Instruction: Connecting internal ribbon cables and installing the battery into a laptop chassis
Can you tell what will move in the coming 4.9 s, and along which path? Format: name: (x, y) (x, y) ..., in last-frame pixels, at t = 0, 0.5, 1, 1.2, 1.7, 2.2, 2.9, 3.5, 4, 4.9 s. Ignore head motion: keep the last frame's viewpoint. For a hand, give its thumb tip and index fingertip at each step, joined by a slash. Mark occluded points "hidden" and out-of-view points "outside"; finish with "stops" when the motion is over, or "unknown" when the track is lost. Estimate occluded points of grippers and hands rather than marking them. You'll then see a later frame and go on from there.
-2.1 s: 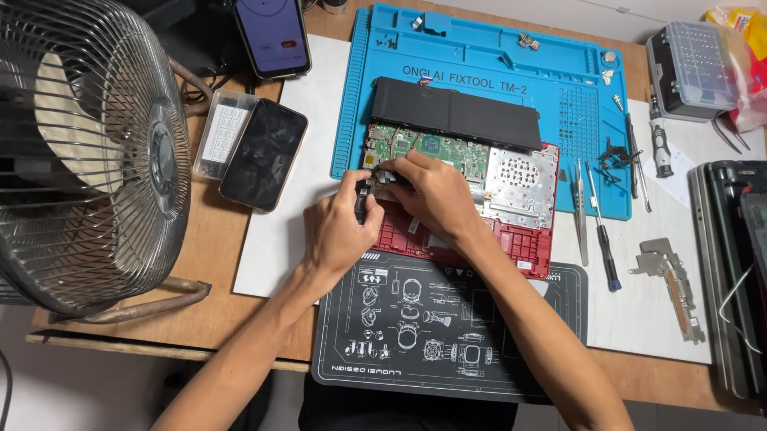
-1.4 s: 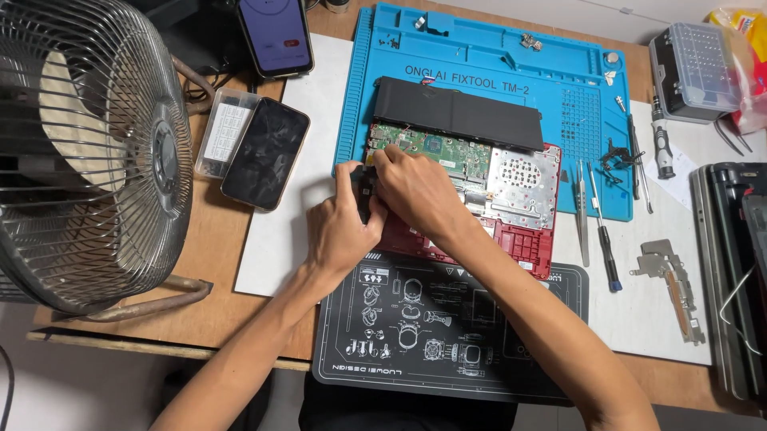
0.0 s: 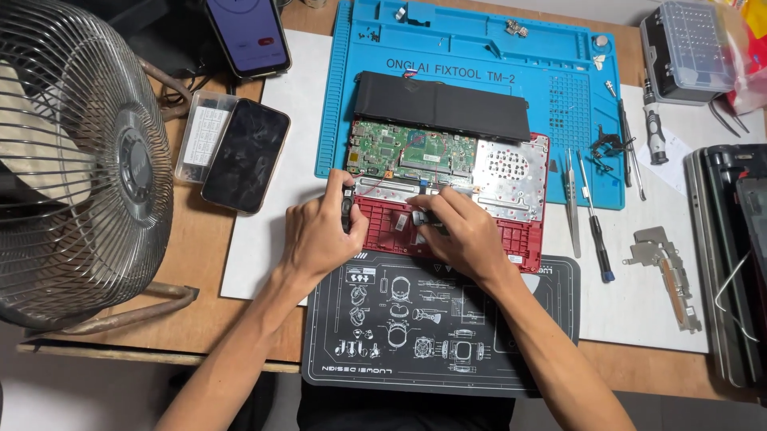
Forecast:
black laptop speaker module: (428, 218) (432, 212) (435, 211) (434, 208) (432, 210) (431, 212) (450, 217) (519, 224) (557, 270) (545, 250)
left hand: (357, 211)/(354, 186) (355, 214)/(357, 195) (351, 212)/(352, 197) (345, 214)/(350, 194) (347, 209)/(347, 179) (354, 207)/(322, 174) (353, 211)/(349, 193) (369, 207)/(372, 193) (374, 204)/(377, 203) (351, 197)/(353, 198)
right hand: (421, 218)/(414, 205) (427, 215)/(420, 201) (432, 212)/(423, 200) (433, 211)/(424, 198) (432, 213)/(424, 199) (427, 214)/(419, 201) (437, 224)/(436, 207) (497, 195)/(509, 197) (550, 273)/(553, 245) (531, 240)/(527, 216)

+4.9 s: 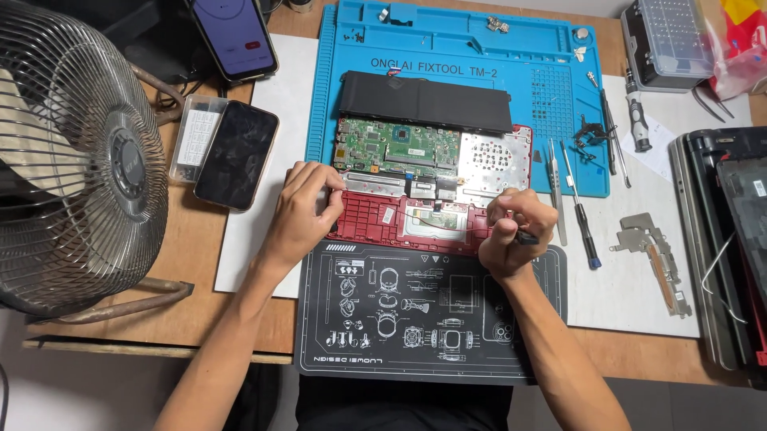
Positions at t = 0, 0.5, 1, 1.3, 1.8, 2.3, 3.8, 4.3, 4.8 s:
black laptop speaker module: (523, 236) (521, 233) (520, 232) (519, 231) (515, 228) (515, 225) (535, 253) (534, 237) (531, 230)
left hand: (337, 192)/(338, 192) (338, 202)/(340, 203) (341, 198)/(345, 204) (339, 194)/(342, 201) (343, 197)/(348, 202) (346, 183)/(350, 186) (496, 243)/(496, 238) (513, 212)/(517, 214) (511, 214)/(516, 213)
right hand: (508, 226)/(505, 204) (507, 220)/(502, 197) (505, 218)/(499, 197) (503, 217)/(498, 197) (500, 214)/(494, 194) (500, 208)/(493, 190) (523, 250)/(533, 250) (523, 240)/(531, 226) (523, 235)/(529, 225)

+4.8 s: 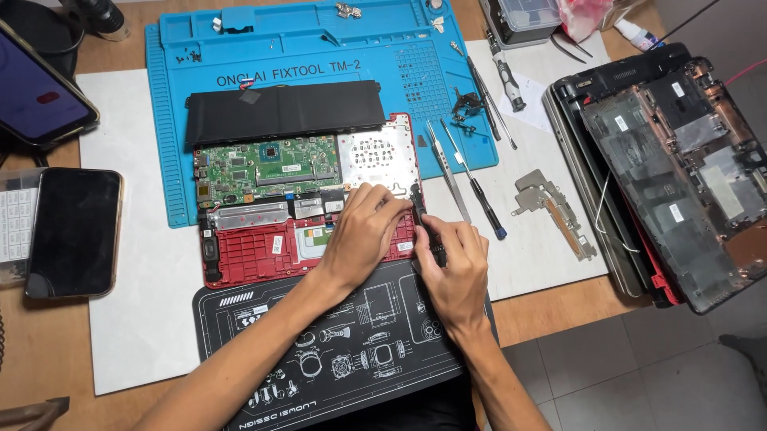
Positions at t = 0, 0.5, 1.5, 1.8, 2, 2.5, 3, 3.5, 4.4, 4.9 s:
left hand: (403, 212)/(408, 210) (399, 214)/(409, 209) (395, 216)/(408, 209) (395, 213)/(402, 205) (390, 215)/(398, 209) (369, 234)/(398, 203) (372, 227)/(396, 214) (370, 222)/(397, 204) (366, 224)/(365, 221) (358, 210)/(362, 208)
right hand: (420, 231)/(422, 219) (419, 230)/(421, 220) (448, 248)/(418, 230) (446, 236)/(420, 233) (442, 213)/(417, 211) (422, 217)/(410, 208) (422, 219)/(411, 213) (430, 216)/(419, 207) (406, 233)/(393, 217) (401, 232)/(392, 218)

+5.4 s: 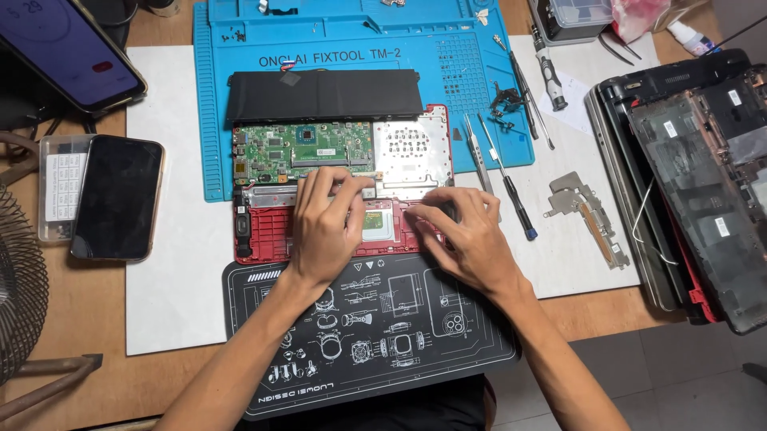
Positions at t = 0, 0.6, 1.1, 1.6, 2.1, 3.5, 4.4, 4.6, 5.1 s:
left hand: (352, 192)/(369, 188) (335, 198)/(349, 192) (322, 200)/(340, 181) (302, 198)/(324, 187) (292, 192)/(311, 209) (341, 196)/(339, 198) (313, 183)/(318, 179) (310, 182)/(317, 182) (309, 176)/(317, 183)
right hand: (420, 227)/(413, 214) (431, 141)/(421, 131) (460, 134)/(452, 128) (457, 137)/(449, 131) (450, 142)/(441, 137) (369, 225)/(364, 217) (367, 219)/(369, 215) (368, 220)/(369, 217) (376, 201)/(375, 197)

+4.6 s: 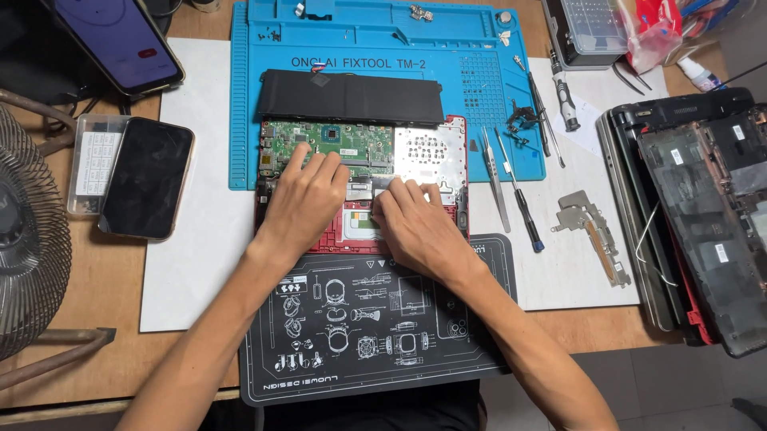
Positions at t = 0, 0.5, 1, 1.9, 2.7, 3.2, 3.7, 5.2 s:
left hand: (332, 179)/(339, 179) (332, 173)/(339, 180) (350, 204)/(346, 194) (353, 203)/(354, 191) (324, 197)/(351, 188) (327, 198)/(354, 187) (326, 195)/(351, 185) (340, 191)/(357, 189)
right hand: (385, 220)/(386, 216) (394, 202)/(394, 198) (395, 199)/(393, 195) (391, 197)/(383, 184) (399, 200)/(401, 196) (397, 200)/(403, 197) (395, 208)/(400, 206) (384, 205)/(381, 201)

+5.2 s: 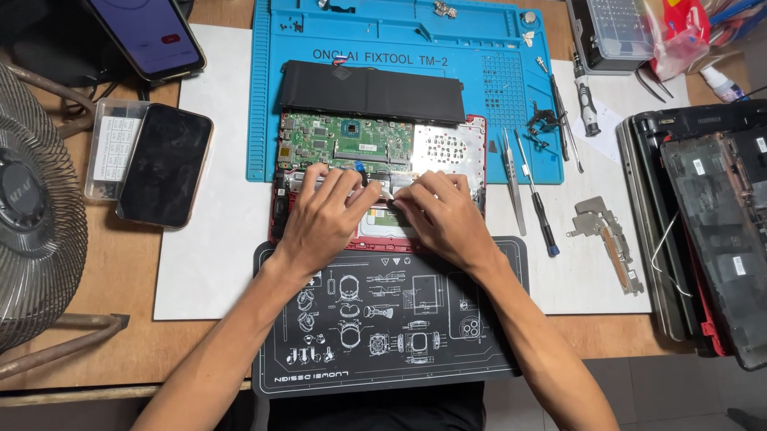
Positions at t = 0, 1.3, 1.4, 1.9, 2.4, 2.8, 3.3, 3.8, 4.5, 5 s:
short ribbon cable with blue tips: (363, 176) (374, 173) (380, 170) (536, 135) (508, 131) stops
metal tweezers: (513, 182) (513, 182) (513, 182) (513, 182) (513, 173) (513, 167) (525, 173) (535, 160) (504, 177) (497, 178)
left hand: (360, 187)/(376, 186) (361, 198)/(386, 180) (365, 199)/(389, 181) (372, 207)/(391, 196) (369, 206)/(384, 196) (369, 203)/(382, 196) (371, 208)/(389, 196) (375, 213)/(394, 201) (413, 245)/(418, 214) (414, 246)/(419, 210)
right hand: (401, 203)/(399, 199) (408, 194)/(408, 194) (416, 190)/(416, 193) (549, 156)/(550, 161) (477, 166)/(493, 155) (507, 164)/(517, 143) (538, 140)/(531, 134) (503, 157)/(493, 141) (483, 189)/(477, 186) (471, 189)/(463, 185)

